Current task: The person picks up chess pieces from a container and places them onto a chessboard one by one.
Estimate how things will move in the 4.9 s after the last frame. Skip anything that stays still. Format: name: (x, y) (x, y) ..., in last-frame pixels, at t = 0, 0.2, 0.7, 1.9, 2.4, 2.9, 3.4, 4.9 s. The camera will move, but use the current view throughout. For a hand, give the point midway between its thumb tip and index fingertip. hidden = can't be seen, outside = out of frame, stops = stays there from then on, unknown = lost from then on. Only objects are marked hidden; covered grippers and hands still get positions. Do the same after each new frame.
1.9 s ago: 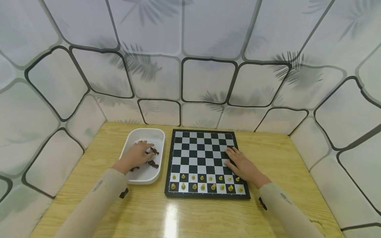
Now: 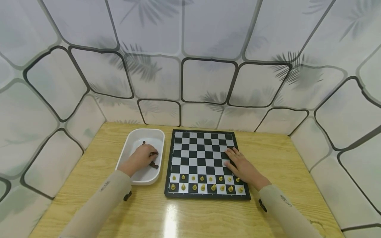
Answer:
dark brown chess piece: (154, 153) (153, 153) (152, 150) (162, 131) (172, 128) (174, 129) (177, 130) (177, 133)
left hand: (158, 155) (158, 155) (156, 151) (168, 130) (176, 129) (178, 131) (180, 131) (179, 133)

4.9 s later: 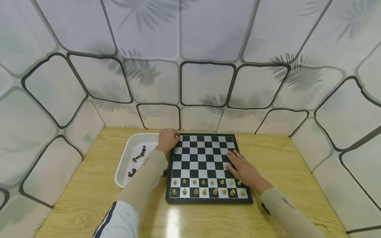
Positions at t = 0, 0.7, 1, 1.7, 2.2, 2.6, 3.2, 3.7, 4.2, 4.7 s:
dark brown chess piece: hidden hidden hidden (152, 155) (152, 155) (152, 155) (154, 153) (154, 146) (152, 136) (159, 131)
left hand: (179, 137) (179, 133) (174, 125) (153, 140) (150, 148) (151, 153) (155, 155) (157, 147) (158, 137) (166, 132)

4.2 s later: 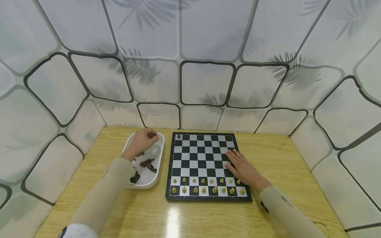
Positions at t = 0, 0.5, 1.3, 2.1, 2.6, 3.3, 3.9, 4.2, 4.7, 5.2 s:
dark brown chess piece: (152, 135) (159, 130) (174, 127) (183, 130) (185, 131) (190, 133) (193, 134) stops
left hand: (158, 136) (166, 131) (179, 128) (188, 131) (189, 132) (193, 134) (195, 135) (195, 135) (195, 136) (193, 127)

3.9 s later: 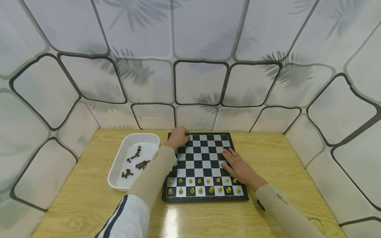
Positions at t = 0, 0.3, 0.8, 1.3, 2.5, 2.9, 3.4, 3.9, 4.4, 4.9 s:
left hand: (190, 135) (190, 135) (190, 136) (189, 127) (147, 137) (142, 141) (139, 144) (142, 147) (143, 146) (142, 149)

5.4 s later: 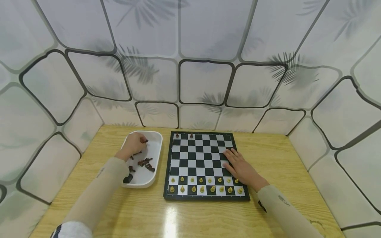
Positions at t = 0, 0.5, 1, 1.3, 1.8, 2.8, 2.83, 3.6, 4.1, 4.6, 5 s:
dark brown chess piece: (146, 141) (148, 136) (153, 132) (158, 129) (165, 128) (179, 128) (179, 128) (187, 128) (197, 127) (207, 128) (212, 130)
left hand: (146, 143) (150, 138) (157, 133) (161, 132) (168, 131) (184, 131) (184, 131) (192, 130) (202, 129) (211, 130) (215, 131)

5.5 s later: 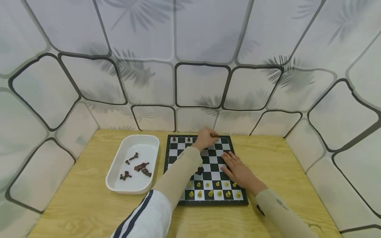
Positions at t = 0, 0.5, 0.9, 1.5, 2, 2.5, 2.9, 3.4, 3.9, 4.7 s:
dark brown chess piece: (215, 135) (220, 137) (221, 138) (222, 138) stops
left hand: (218, 137) (223, 138) (225, 138) (225, 139) (225, 138) (222, 140) (222, 140) (222, 140) (217, 131) (178, 133)

